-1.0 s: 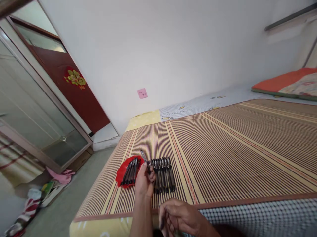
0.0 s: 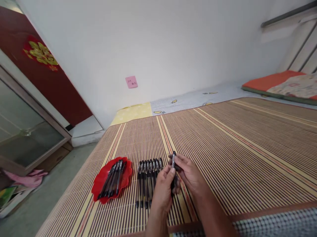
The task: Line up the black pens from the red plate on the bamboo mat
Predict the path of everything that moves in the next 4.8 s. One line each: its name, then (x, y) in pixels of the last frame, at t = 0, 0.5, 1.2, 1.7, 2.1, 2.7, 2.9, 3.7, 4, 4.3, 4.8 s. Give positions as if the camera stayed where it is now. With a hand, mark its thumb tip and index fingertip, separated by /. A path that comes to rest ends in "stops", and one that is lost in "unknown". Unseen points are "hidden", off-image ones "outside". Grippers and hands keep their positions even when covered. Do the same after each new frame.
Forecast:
black pen: (173, 172) (170, 167) (171, 169) (171, 168) (170, 168) (165, 180) (146, 171) (165, 173) (161, 172) (172, 187) (173, 186)
pen cap: (174, 159) (184, 153) (182, 157) (181, 157) (180, 157) (202, 152) (199, 152) (177, 161) (173, 162) stops
thin pen refill: hidden hidden hidden hidden hidden (183, 159) (184, 161) (178, 183) (175, 184) (175, 187) (176, 189)
left hand: (176, 167)/(176, 172) (176, 167)/(174, 166) (171, 167)/(174, 173) (176, 169)/(169, 173) (175, 169)/(169, 172) (168, 174)/(163, 184) (153, 167)/(151, 169) (169, 171)/(167, 171) (160, 170)/(161, 169) (160, 172)/(162, 170) (166, 180)/(171, 176)
right hand: (174, 157)/(170, 156) (178, 153)/(178, 155) (172, 157)/(173, 158) (172, 157)/(173, 160) (171, 158)/(172, 161) (191, 147)/(194, 150) (191, 147)/(194, 151) (172, 163)/(173, 164) (169, 166)/(170, 165) (169, 167)/(169, 168) (169, 168)/(168, 168)

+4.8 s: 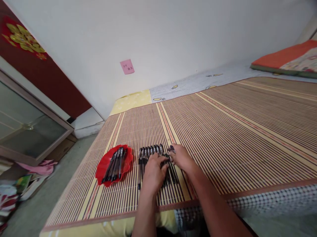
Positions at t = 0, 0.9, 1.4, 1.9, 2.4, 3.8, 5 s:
left hand: (167, 165)/(171, 160) (163, 158)/(166, 157) (174, 174)/(179, 174) (174, 172)/(180, 172) (174, 170)/(179, 168) (161, 158)/(165, 153) (167, 186)/(168, 170)
right hand: (169, 153)/(169, 153) (172, 149)/(171, 146) (171, 150)/(169, 149) (172, 150)/(171, 152) (173, 150)/(172, 152) (170, 150)/(169, 152) (171, 147)/(170, 149)

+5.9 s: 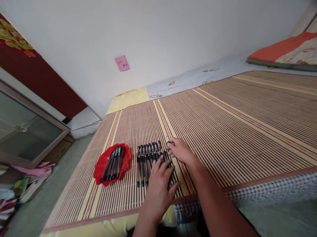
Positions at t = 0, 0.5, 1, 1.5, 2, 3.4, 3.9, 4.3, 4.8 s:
pen cap: (170, 142) (171, 141) (165, 143) (167, 145) (169, 138) (170, 144) (172, 143) (168, 142) (164, 145)
left hand: (176, 182)/(176, 168) (177, 181)/(178, 168) (177, 182)/(178, 168) (177, 182)/(178, 169) (178, 182)/(178, 169) (178, 182)/(178, 169) (178, 182)/(178, 170) (175, 178)/(175, 167) (157, 166)/(157, 160)
right hand: (168, 144)/(167, 146) (169, 143)/(166, 141) (169, 143)/(162, 139) (171, 144)/(168, 143) (169, 139)/(167, 137) (173, 144)/(168, 141) (173, 140)/(170, 140) (168, 145)/(166, 142) (166, 145)/(163, 143)

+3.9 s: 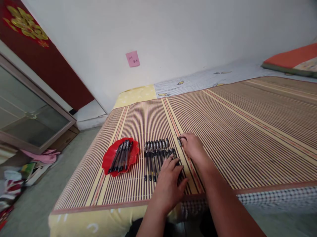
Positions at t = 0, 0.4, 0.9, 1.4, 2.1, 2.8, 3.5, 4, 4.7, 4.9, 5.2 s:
black pen: (177, 161) (177, 161) (177, 161) (177, 161) (177, 161) (177, 161) (185, 164) (188, 164) (193, 163) (186, 163) (181, 166)
pen cap: (180, 141) (176, 140) (172, 142) stops
left hand: (186, 179)/(186, 168) (183, 175)/(183, 164) (166, 161)/(166, 156) (165, 161)/(166, 155) (164, 150)/(169, 147) (166, 149)/(169, 146) (166, 152)/(172, 146) (165, 192)/(173, 182) (128, 182)/(129, 176) (138, 189)/(140, 184) (157, 194)/(160, 188)
right hand: (182, 138)/(178, 138) (176, 143)/(174, 140) (174, 143)/(170, 141) (174, 142)/(169, 141) (174, 143)/(169, 140) (175, 143)/(169, 140) (176, 139)/(171, 138) (181, 136)/(177, 135) (186, 149)/(184, 150) (179, 151)/(177, 149) (174, 153)/(173, 150)

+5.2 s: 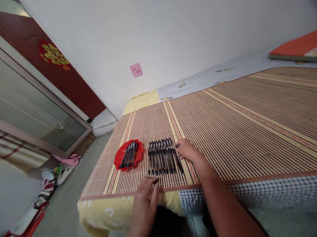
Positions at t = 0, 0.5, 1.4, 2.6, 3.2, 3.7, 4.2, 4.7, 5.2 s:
black pen: hidden hidden hidden (161, 147) (169, 147) (154, 145) (152, 144) (153, 144) (157, 146)
pen cap: hidden hidden hidden (162, 138) (186, 128) (184, 132) (179, 138) (176, 139) (176, 139)
left hand: (157, 183)/(160, 179) (187, 184)/(191, 174) (169, 177)/(173, 170) (162, 149)/(159, 151) (172, 147)/(172, 149) (156, 143)/(153, 144) (154, 142)/(152, 143) (154, 142)/(153, 143) (158, 143)/(157, 145)
right hand: (175, 151)/(174, 148) (177, 150)/(173, 148) (176, 150)/(173, 148) (174, 133)/(173, 136) (186, 125)/(184, 126) (183, 130)/(184, 128) (177, 138)/(177, 137) (175, 138)/(173, 139) (176, 138)/(174, 139)

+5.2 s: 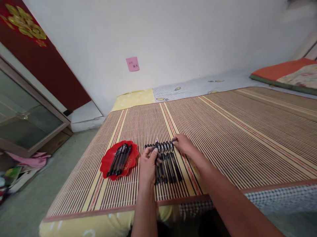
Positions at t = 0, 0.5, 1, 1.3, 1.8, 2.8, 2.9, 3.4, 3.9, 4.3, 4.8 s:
black pen: (157, 151) (165, 152) (170, 153) (172, 154) (174, 156) (179, 158) (180, 158) (180, 167) stops
left hand: (159, 148)/(156, 149) (169, 152)/(164, 152) (174, 152)/(169, 155) (176, 152)/(169, 156) (180, 156)/(176, 160) (178, 155)/(183, 154) (178, 156)/(183, 153) (174, 162)/(182, 160) (174, 165)/(183, 162) (161, 159)/(171, 153) (157, 158)/(165, 152)
right hand: (174, 142)/(172, 143) (166, 143)/(167, 145) (171, 144)/(173, 148) (172, 146)/(173, 148) (176, 139)/(176, 140) (178, 153)/(181, 156) (180, 154)/(183, 156) (177, 155)/(180, 157) (177, 151)/(178, 151) (176, 150)/(178, 151) (180, 157)/(181, 156)

